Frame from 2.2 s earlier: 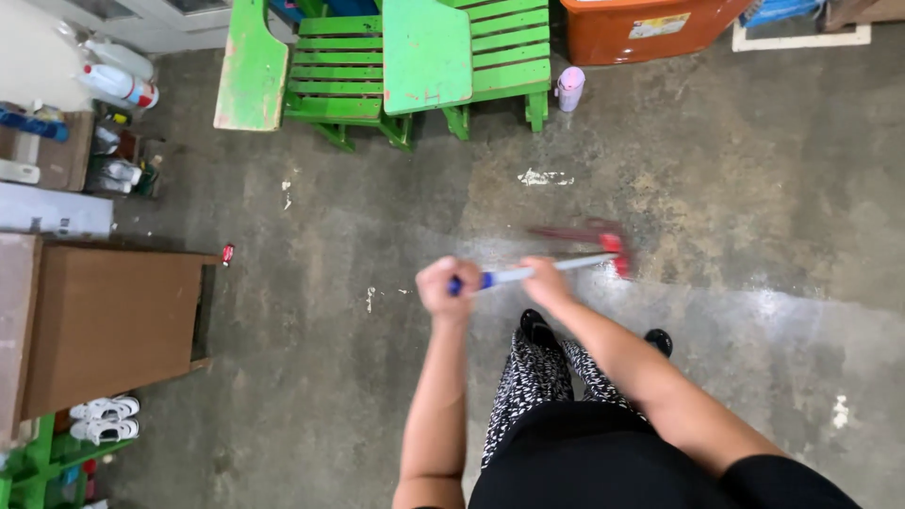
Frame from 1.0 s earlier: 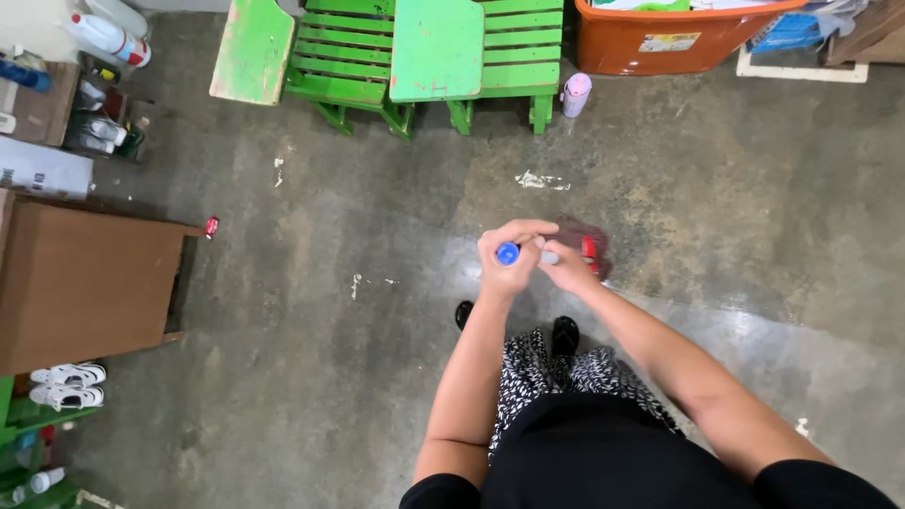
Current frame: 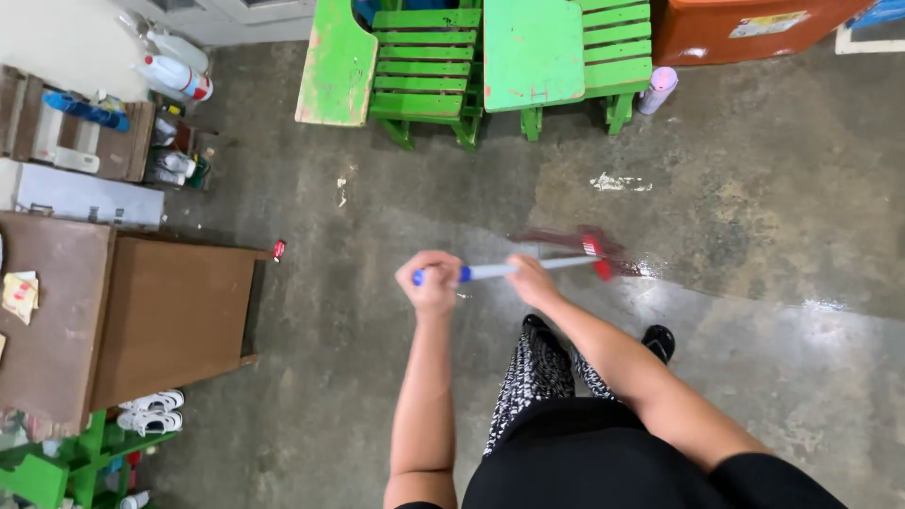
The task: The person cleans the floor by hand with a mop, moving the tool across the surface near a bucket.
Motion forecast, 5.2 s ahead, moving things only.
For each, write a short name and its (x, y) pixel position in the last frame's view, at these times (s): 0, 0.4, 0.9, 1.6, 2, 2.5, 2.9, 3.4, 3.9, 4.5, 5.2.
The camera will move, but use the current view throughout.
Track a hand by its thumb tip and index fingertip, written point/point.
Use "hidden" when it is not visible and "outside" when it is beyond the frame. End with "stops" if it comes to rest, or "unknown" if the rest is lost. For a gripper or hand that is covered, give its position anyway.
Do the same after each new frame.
string mop with red head and grey handle: (544, 264) (659, 284) (501, 259) (643, 273) (416, 235) (491, 245) (447, 235) (434, 240) (433, 235) (318, 232) (281, 212)
left hand: (440, 269)/(451, 262) (570, 285)/(581, 287) (431, 260)/(444, 249) (566, 257)/(574, 257) (335, 245)/(346, 245) (409, 239)/(417, 239) (362, 230)/(371, 228) (340, 227)/(349, 222) (341, 228)/(348, 227) (222, 231)/(229, 224) (204, 204)/(213, 199)
right hand: (504, 275)/(505, 265) (618, 279)/(623, 274) (482, 268)/(487, 262) (598, 260)/(607, 257) (413, 251)/(413, 246) (483, 248)/(483, 242) (443, 242)/(446, 235) (433, 250)/(437, 246) (430, 241)/(436, 234) (337, 243)/(340, 237) (315, 227)/(315, 227)

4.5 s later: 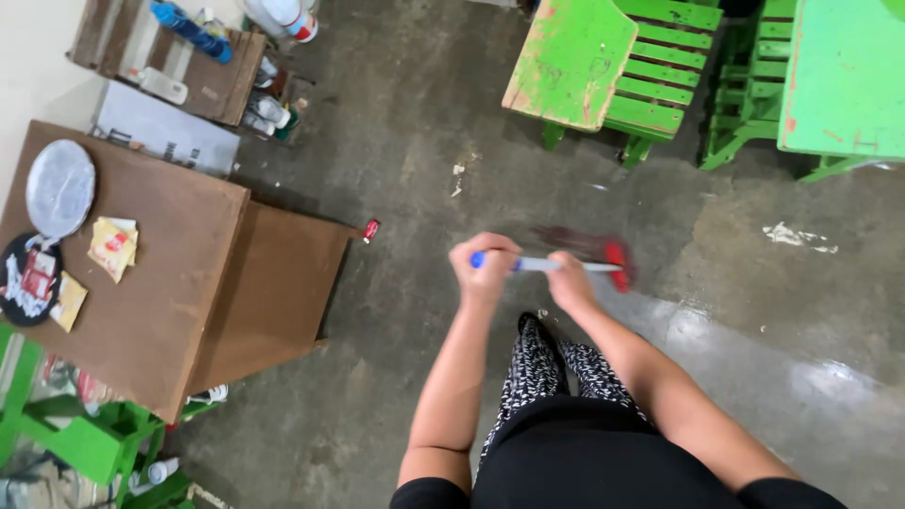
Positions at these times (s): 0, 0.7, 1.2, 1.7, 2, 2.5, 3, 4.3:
string mop with red head and grey handle: (573, 266) (541, 234) (608, 250) (446, 223) (395, 219) (529, 230) (351, 172) (255, 154)
left hand: (501, 258)/(512, 251) (525, 230)/(538, 226) (526, 230)/(536, 226) (361, 213)/(372, 211) (292, 210)/(303, 205) (456, 212)/(463, 213) (290, 149)/(301, 142) (142, 138)/(150, 130)
right hand: (545, 268)/(547, 261) (527, 245)/(522, 244) (584, 255)/(591, 237) (444, 229)/(444, 224) (404, 231)/(405, 226) (508, 221)/(520, 217) (367, 190)/(369, 185) (282, 183)/(291, 177)

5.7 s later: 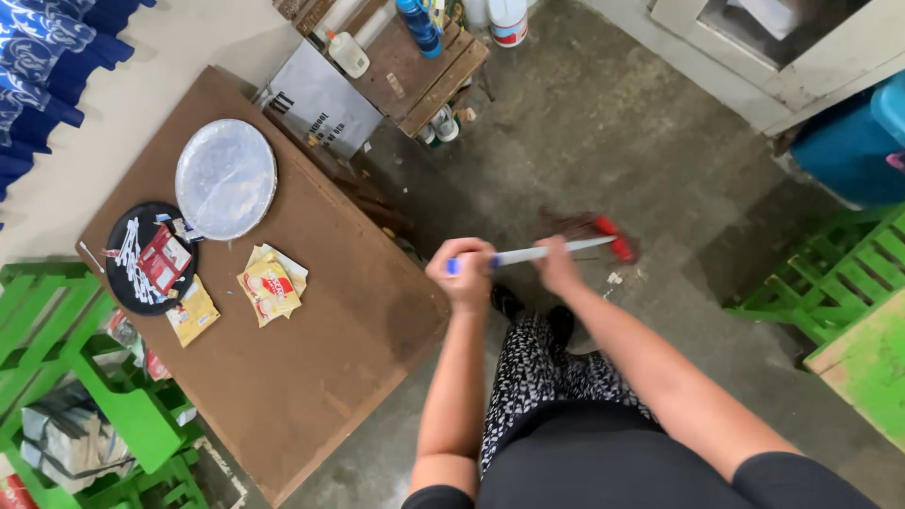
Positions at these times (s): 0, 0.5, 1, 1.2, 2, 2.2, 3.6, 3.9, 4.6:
string mop with red head and grey handle: (552, 250) (574, 232) (453, 202) (476, 187) (401, 190) (434, 140) (354, 186) (340, 158) (356, 125)
left hand: (474, 254)/(481, 248) (489, 245)/(500, 243) (380, 217)/(385, 208) (414, 211)/(413, 204) (340, 230)/(336, 225) (387, 184)/(386, 176) (318, 199)/(315, 190) (311, 161)/(304, 152) (353, 118)/(348, 110)
right hand: (532, 254)/(535, 241) (556, 239)/(554, 214) (459, 224)/(459, 214) (480, 206)/(479, 193) (418, 223)/(415, 215) (446, 177)/(439, 164) (391, 211)/(389, 205) (377, 170)/(375, 170) (387, 137)/(381, 145)

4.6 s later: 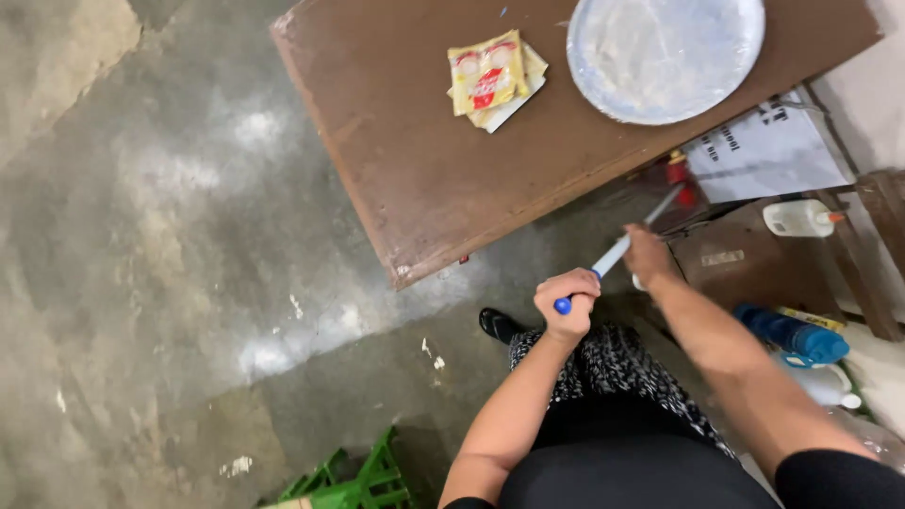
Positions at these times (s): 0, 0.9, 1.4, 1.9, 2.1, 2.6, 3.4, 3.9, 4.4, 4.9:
string mop with red head and grey handle: (626, 242) (556, 288) (419, 366) (412, 375) (350, 402) (448, 353) (330, 405) (311, 399) (352, 366) (284, 403)
left hand: (586, 289)/(595, 289) (488, 358)/(491, 357) (339, 457)/(337, 454) (323, 467)/(326, 461) (274, 504)/(279, 497) (384, 432)/(386, 427) (259, 503)/(259, 502) (241, 492)/(241, 487) (261, 425)/(261, 421) (190, 472)/(193, 472)
right hand: (623, 244)/(620, 231) (551, 283)/(549, 277) (438, 352)/(436, 348) (432, 361)/(425, 361) (373, 387)/(375, 384) (457, 337)/(460, 330) (365, 385)/(367, 380) (346, 386)/(348, 383) (371, 360)/(375, 348) (312, 384)/(305, 383)

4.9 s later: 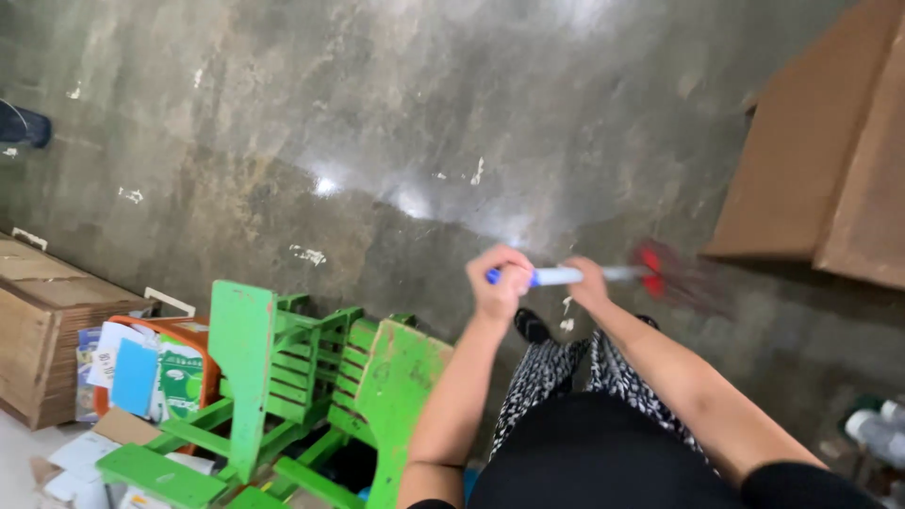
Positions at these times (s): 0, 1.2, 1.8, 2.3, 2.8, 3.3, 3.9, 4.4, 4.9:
string mop with red head and grey handle: (591, 274) (464, 243) (578, 238) (469, 228) (541, 226) (363, 208) (343, 217) (366, 208) (478, 230)
left hand: (517, 269)/(525, 271) (405, 240)/(414, 241) (512, 231)/(518, 229) (404, 224)/(412, 220) (459, 208)/(464, 209) (277, 191)/(282, 187) (268, 222)/(269, 215) (363, 216)/(359, 209) (483, 204)/(472, 199)
right hand: (564, 270)/(559, 263) (460, 251)/(460, 244) (570, 237)/(572, 232) (476, 242)/(476, 237) (542, 236)/(546, 229) (397, 226)/(398, 222) (395, 241)/(385, 239) (408, 226)/(405, 226) (519, 246)/(517, 242)

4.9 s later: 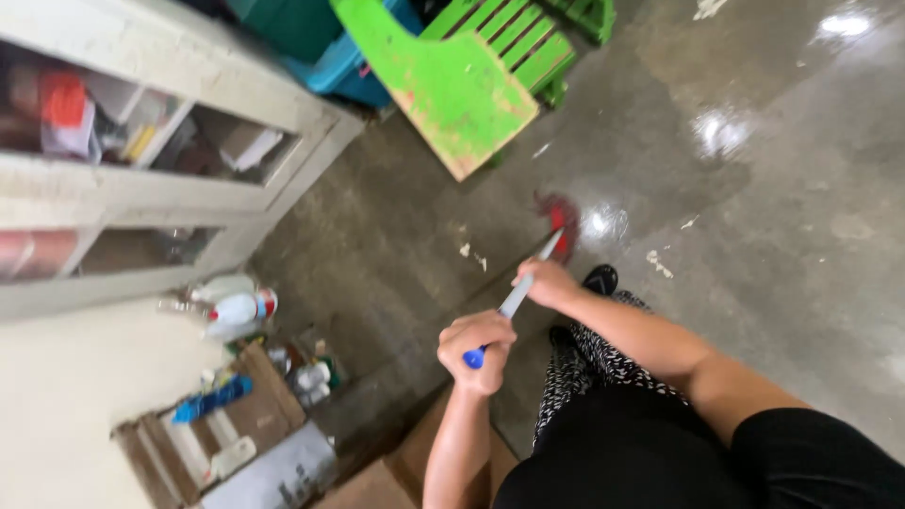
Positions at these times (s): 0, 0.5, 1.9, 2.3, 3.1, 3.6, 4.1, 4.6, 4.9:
string mop with red head and grey handle: (529, 279) (541, 324) (700, 245) (714, 246) (767, 213) (670, 272) (893, 118) (766, 204) (885, 119)
left hand: (495, 339)/(505, 335) (471, 424)/(475, 415) (668, 307)/(668, 304) (684, 321)/(691, 316) (727, 285)/(740, 280) (638, 347)/(647, 335) (878, 177)/(889, 167) (762, 254)/(775, 235) (851, 177)/(860, 166)
right hand: (515, 285)/(523, 284) (532, 322)/(536, 321) (675, 253)/(673, 257) (680, 246)/(678, 248) (720, 242)/(733, 193) (637, 278)/(637, 270) (815, 152)/(813, 121) (713, 237)/(711, 229) (806, 153)/(807, 150)

